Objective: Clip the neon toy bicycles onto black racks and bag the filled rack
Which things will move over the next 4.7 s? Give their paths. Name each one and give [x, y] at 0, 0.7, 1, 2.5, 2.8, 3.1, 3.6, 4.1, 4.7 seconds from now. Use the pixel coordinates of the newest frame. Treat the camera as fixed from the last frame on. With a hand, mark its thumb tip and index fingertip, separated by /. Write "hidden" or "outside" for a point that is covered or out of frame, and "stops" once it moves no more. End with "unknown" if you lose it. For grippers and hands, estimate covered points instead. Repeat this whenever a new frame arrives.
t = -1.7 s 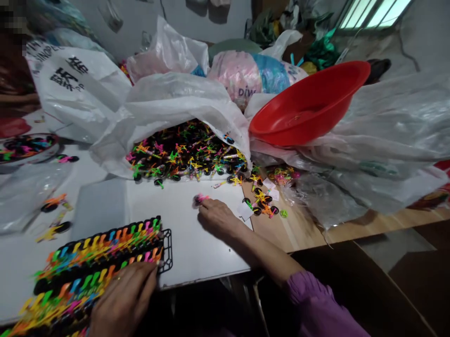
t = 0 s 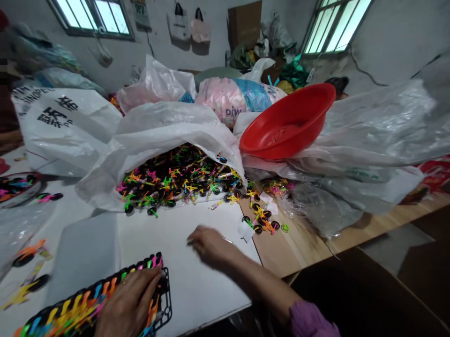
black rack filled with toy bicycles: [98, 304] [98, 304] [98, 304] [98, 304] [98, 304] [98, 304] outside outside [171, 293]
pink toy bicycle: [159, 262] [159, 267] [159, 267] [155, 261] [155, 262] [154, 263] [153, 269] [170, 280] hidden
yellow toy bicycle: [232, 198] [213, 215] [208, 224] [194, 223] [182, 253] [167, 294] [158, 306] [170, 332] hidden
left hand: [159, 278]/[163, 268] [162, 274]/[162, 271] [163, 275]/[162, 269] [153, 272]/[160, 266] [148, 278]/[158, 265] [155, 327]/[162, 304] [162, 325]/[170, 309] outside outside/[135, 312]
right hand: [195, 242]/[190, 240] [222, 217]/[221, 214] [165, 275]/[161, 273] [205, 217]/[206, 217] [184, 260]/[180, 259] [175, 303]/[171, 306] [169, 310]/[169, 310] [178, 287]/[176, 291] [209, 278]/[210, 265]

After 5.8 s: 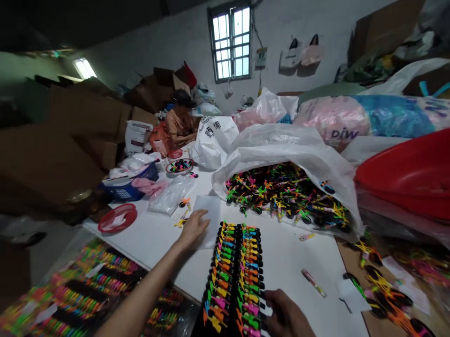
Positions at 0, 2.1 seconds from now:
black rack filled with toy bicycles: [236, 279] [269, 316]
clear plastic bag: [205, 217] [298, 254]
left hand: [208, 223]/[209, 215] [252, 253]/[241, 237]
right hand: [269, 309]/[263, 296] [246, 251]/[248, 257]

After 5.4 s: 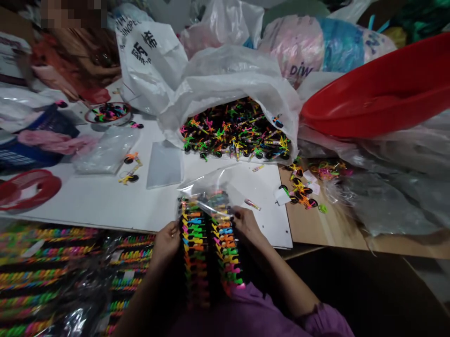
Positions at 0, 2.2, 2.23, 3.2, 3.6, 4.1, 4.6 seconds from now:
black rack filled with toy bicycles: [210, 248] [207, 182] [207, 182] [207, 182] [200, 202] [186, 206] [145, 233]
clear plastic bag: [208, 211] [214, 193] [214, 193] [213, 192] [199, 214] [173, 217] [98, 273]
white paper label: [282, 197] [282, 197] [287, 186] [225, 202] [180, 213] [48, 303] hidden
left hand: [189, 224]/[187, 223] [205, 251]/[205, 245] [205, 253]/[205, 245] [250, 219]/[254, 201] [157, 264]/[168, 249] [136, 299]/[144, 279] outside

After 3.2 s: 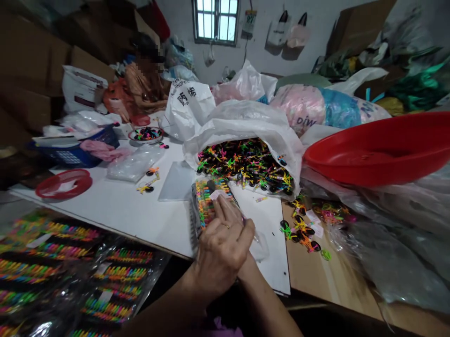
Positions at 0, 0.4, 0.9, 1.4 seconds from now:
black rack filled with toy bicycles: [212, 203] [203, 220] [189, 222] [150, 239]
clear plastic bag: [218, 211] [200, 231] [178, 229] [113, 260]
white paper label: [227, 219] [190, 220] [91, 263] hidden
left hand: [246, 236]/[252, 222] [159, 266]/[169, 256] [134, 295]/[143, 281] outside/[26, 276]

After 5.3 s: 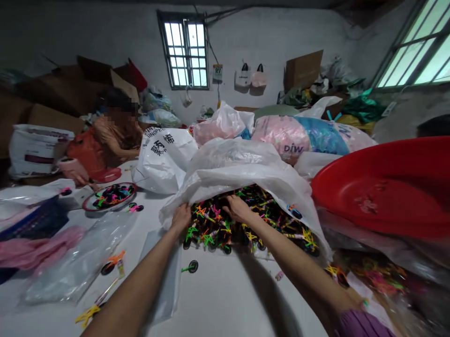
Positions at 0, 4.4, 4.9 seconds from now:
bunch of neon toy bicycles: [211, 225] [211, 297] [211, 297]
left hand: [193, 205]/[193, 203] outside outside

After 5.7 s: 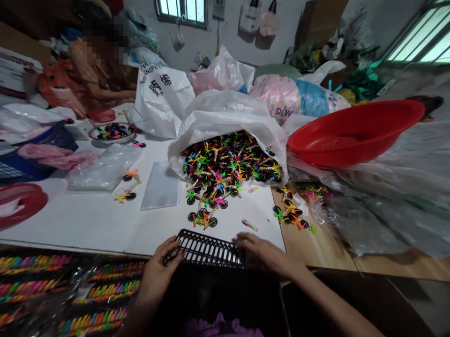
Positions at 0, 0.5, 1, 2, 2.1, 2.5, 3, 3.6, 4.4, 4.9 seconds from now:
black slotted plastic rack: [211, 250] [224, 247] [224, 222] [221, 224] [224, 227] [209, 229] [205, 221] [205, 221] [205, 221] [209, 235]
pink toy bicycle: hidden hidden hidden [188, 217] [191, 220] [173, 216] [173, 216] [173, 216] [173, 216] [184, 210]
orange and green toy bicycle: hidden hidden hidden hidden hidden [190, 202] [201, 226] [179, 241] [172, 238] hidden
green toy bicycle: hidden hidden hidden hidden hidden hidden [193, 203] [193, 203] [196, 201] [196, 215]
left hand: [182, 251]/[179, 243] [202, 260]/[203, 243] [212, 230]/[206, 217] [204, 251]/[203, 242] [203, 250]/[203, 240] [193, 259]/[193, 249] [190, 244]/[189, 231] [180, 246]/[184, 236] [168, 221]/[162, 219] [175, 222]/[172, 211]
right hand: [250, 252]/[237, 246] [224, 195]/[222, 195] [222, 194]/[221, 192] [200, 225]/[196, 225] [199, 225]/[196, 225] [202, 201]/[198, 200] [191, 235]/[191, 235] [193, 224]/[186, 222] [199, 209]/[200, 205] [192, 221]/[194, 220]

